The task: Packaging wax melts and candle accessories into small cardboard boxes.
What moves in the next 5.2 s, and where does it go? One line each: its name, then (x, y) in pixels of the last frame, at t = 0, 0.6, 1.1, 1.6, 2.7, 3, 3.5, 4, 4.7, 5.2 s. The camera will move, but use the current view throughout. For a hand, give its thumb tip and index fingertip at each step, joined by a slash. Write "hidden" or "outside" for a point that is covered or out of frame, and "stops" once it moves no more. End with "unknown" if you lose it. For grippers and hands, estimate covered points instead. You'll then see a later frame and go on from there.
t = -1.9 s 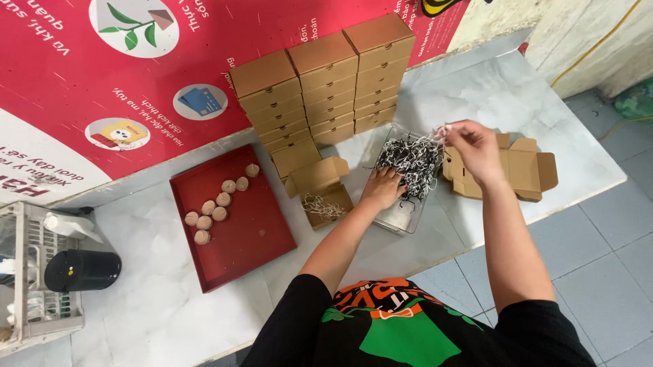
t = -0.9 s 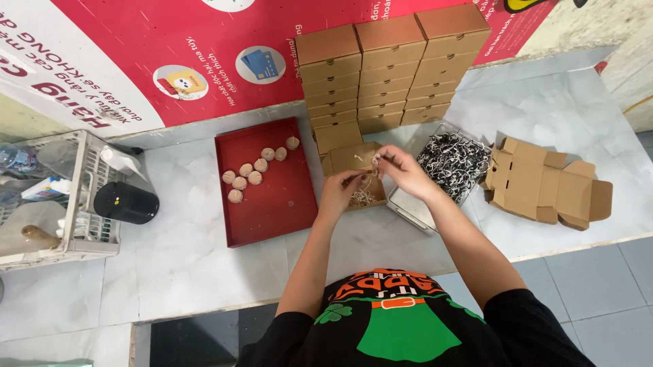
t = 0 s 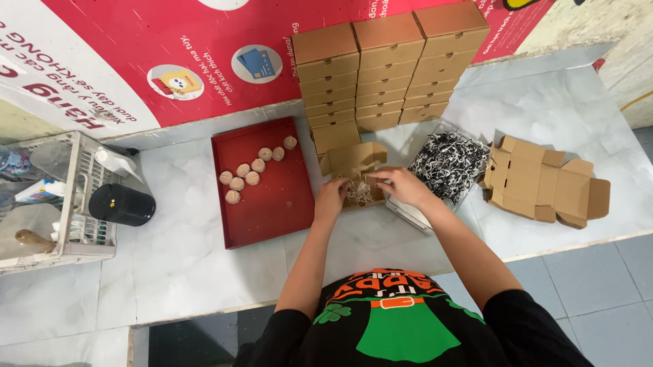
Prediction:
tuft of white shredded paper: hidden hidden hidden hidden (447, 161) (446, 165) (424, 163) (412, 165) (392, 173) (388, 166)
left hand: (346, 188)/(348, 178) (402, 187)/(407, 180) (445, 194)/(441, 178) (449, 208)/(444, 193) (434, 192)/(426, 182) (445, 173)/(440, 162) (417, 165)/(417, 160) (403, 163)/(403, 157) (388, 166)/(392, 167) (383, 162)/(387, 162)
right hand: (379, 186)/(366, 175) (448, 178)/(448, 165) (448, 182)/(453, 148) (442, 177)/(440, 160) (461, 154)/(457, 155) (455, 162)/(454, 159) (460, 164)/(461, 160) (432, 188)/(432, 174) (418, 181)/(414, 178) (462, 174)/(459, 161)

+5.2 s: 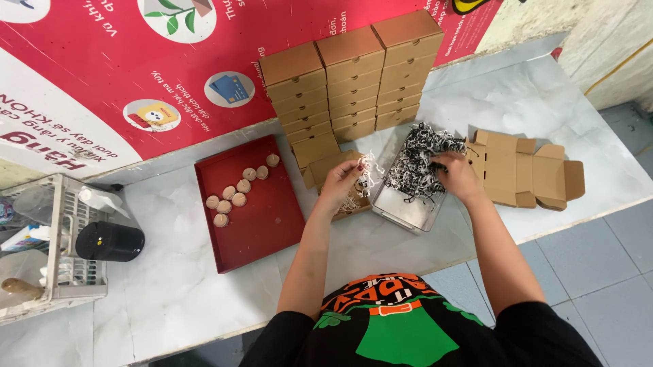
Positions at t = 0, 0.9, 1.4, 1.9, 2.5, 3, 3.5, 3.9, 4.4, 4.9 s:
tuft of white shredded paper: (367, 171) (335, 154) (345, 156) (327, 158) (342, 194) (338, 194) (338, 190) (340, 195) (341, 193) (349, 182)
left hand: (361, 168)/(365, 168) (328, 157)/(332, 152) (342, 159)/(345, 155) (323, 164)/(325, 157) (331, 192)/(331, 185) (319, 194)/(320, 193) (358, 215)/(352, 198) (321, 200)/(316, 189) (355, 213)/(354, 199) (359, 206)/(368, 194)
right hand: (438, 171)/(434, 159) (409, 190)/(404, 187) (388, 180)/(390, 163) (417, 178)/(413, 174) (406, 169)/(405, 156) (358, 193)/(359, 191) (385, 169)/(380, 166) (378, 185)/(374, 176) (403, 183)/(404, 176) (415, 202)/(411, 174)

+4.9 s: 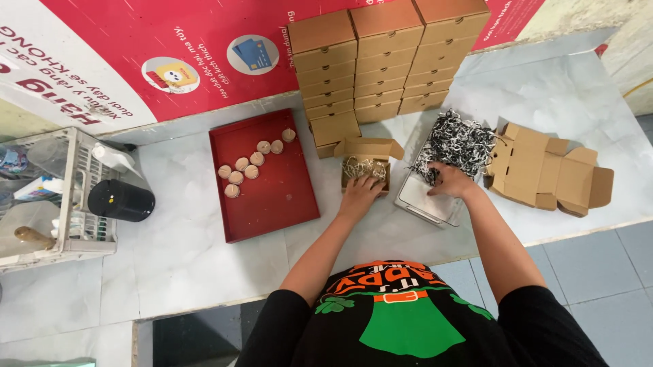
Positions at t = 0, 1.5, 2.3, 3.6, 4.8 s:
small clear plastic bag: hidden (419, 192) (450, 165) (336, 193) (356, 165)
left hand: (372, 194)/(382, 183) (369, 169)/(362, 144) (363, 162)/(357, 144) (337, 175)/(317, 174) (244, 151)/(232, 140)
right hand: (429, 196)/(429, 167) (421, 181)/(422, 181) (459, 160)/(457, 158) (349, 182)/(340, 164) (370, 176)/(368, 171)

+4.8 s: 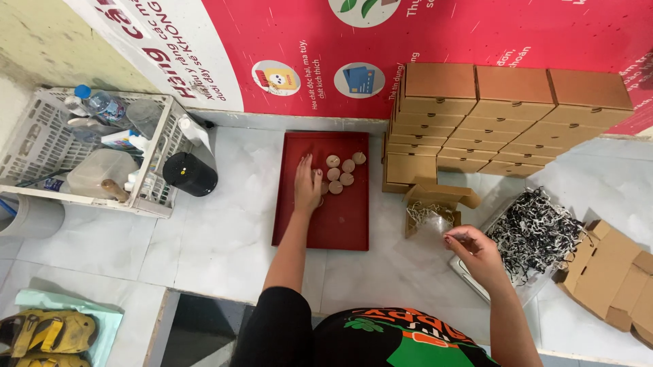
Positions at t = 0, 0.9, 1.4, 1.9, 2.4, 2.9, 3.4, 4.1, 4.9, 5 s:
small clear plastic bag: (436, 226) (424, 266) (415, 314) (368, 243) (371, 253) (462, 302) (538, 364) (517, 288) (470, 263) (461, 260)
round beige wax melt: (293, 208) (293, 208) (293, 208) (293, 208) (375, 245) (468, 254) (479, 257) (495, 262) (468, 259) (460, 258)
red tray with wax melts: (323, 191) (336, 216) stops
left hand: (321, 171)/(312, 156) (367, 217)/(367, 198) (397, 254)/(392, 247) (353, 212)/(348, 205) (349, 219)/(353, 215) (415, 252)/(419, 248) (455, 262)/(462, 256) (453, 233)/(453, 226) (428, 236)/(424, 231) (422, 237)/(416, 232)
right hand: (449, 243)/(447, 237) (427, 250)/(425, 243) (408, 255)/(408, 247) (373, 250)/(377, 241) (371, 256)/(378, 238) (469, 260)/(477, 236) (482, 263)/(473, 249) (501, 255)/(494, 254) (467, 240)/(472, 235) (462, 239)/(465, 236)

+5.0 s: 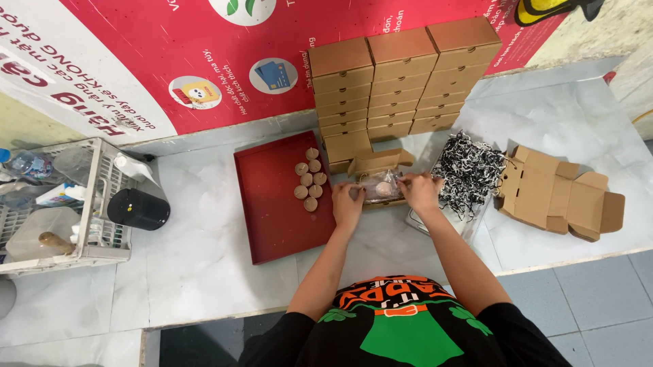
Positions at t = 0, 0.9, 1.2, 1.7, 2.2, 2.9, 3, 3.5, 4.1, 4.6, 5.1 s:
small brown cardboard box: (381, 183) (393, 174) (400, 176) (402, 183) (400, 179) (397, 178) (391, 177) (368, 173) (345, 140) (345, 138) (354, 143)
small clear plastic bag: (380, 187) (398, 187) (398, 187) (398, 187) (398, 187) hidden hidden hidden hidden hidden hidden
round beige wax melt: (383, 188) (400, 190) (400, 190) (400, 190) (400, 190) hidden hidden hidden hidden hidden hidden
left hand: (364, 190)/(358, 187) (365, 183)/(366, 165) (389, 203)/(363, 158) (391, 217)/(370, 167) (391, 209)/(353, 158) (383, 196)/(358, 157) (381, 194)/(355, 157) (364, 191)/(337, 158) (329, 146)/(321, 141) (325, 144)/(323, 147) (360, 174)/(345, 163)
right hand: (399, 182)/(401, 179) (422, 178)/(422, 165) (434, 179)/(433, 163) (443, 167)/(434, 171) (446, 174)/(432, 160) (420, 188)/(426, 157) (412, 193)/(416, 163) (381, 195)/(384, 169) (367, 143)/(376, 131) (366, 137)/(368, 136) (434, 176)/(445, 166)

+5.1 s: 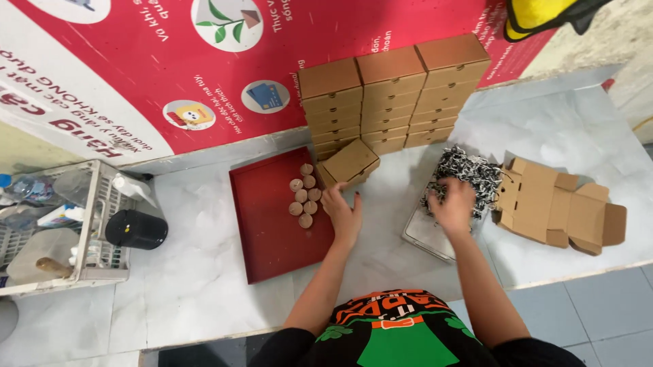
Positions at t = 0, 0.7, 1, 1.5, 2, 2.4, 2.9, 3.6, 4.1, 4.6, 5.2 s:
small brown cardboard box: (350, 163) (339, 157) (338, 158) (338, 156) (336, 156) (338, 156) (342, 156) (342, 156) (342, 156) (342, 156) hidden
clear plastic bin of black and white shredded paper: (452, 202) (442, 187) (435, 173) (436, 167) (436, 167) (436, 167) (439, 172) (447, 166) (449, 164) (436, 168) hidden
flat unfolded cardboard box blank: (559, 205) (559, 205) (559, 205) (559, 205) (559, 205) (559, 205) (559, 205) (560, 210) (603, 185) (541, 173) (452, 186)
flat unfolded cardboard box blank: hidden hidden hidden hidden hidden hidden hidden hidden (584, 174) (490, 160) (366, 122)
left hand: (357, 194)/(342, 183) (345, 186)/(309, 159) (337, 187)/(310, 160) (317, 188)/(308, 159) (334, 183)/(311, 158) (333, 186)/(305, 157) (391, 213)/(387, 196) (421, 213)/(415, 189) (419, 209)/(416, 188) (470, 211)/(467, 180) (343, 179)/(329, 167)
right hand: (432, 192)/(442, 183) (456, 210)/(470, 205) (438, 191)/(454, 195) (357, 179)/(365, 148) (352, 178)/(365, 144) (360, 178)/(370, 143) (403, 203)/(405, 197) (499, 204)/(505, 202) (598, 205)/(602, 202) (523, 222)/(522, 219) (407, 246)/(408, 244)

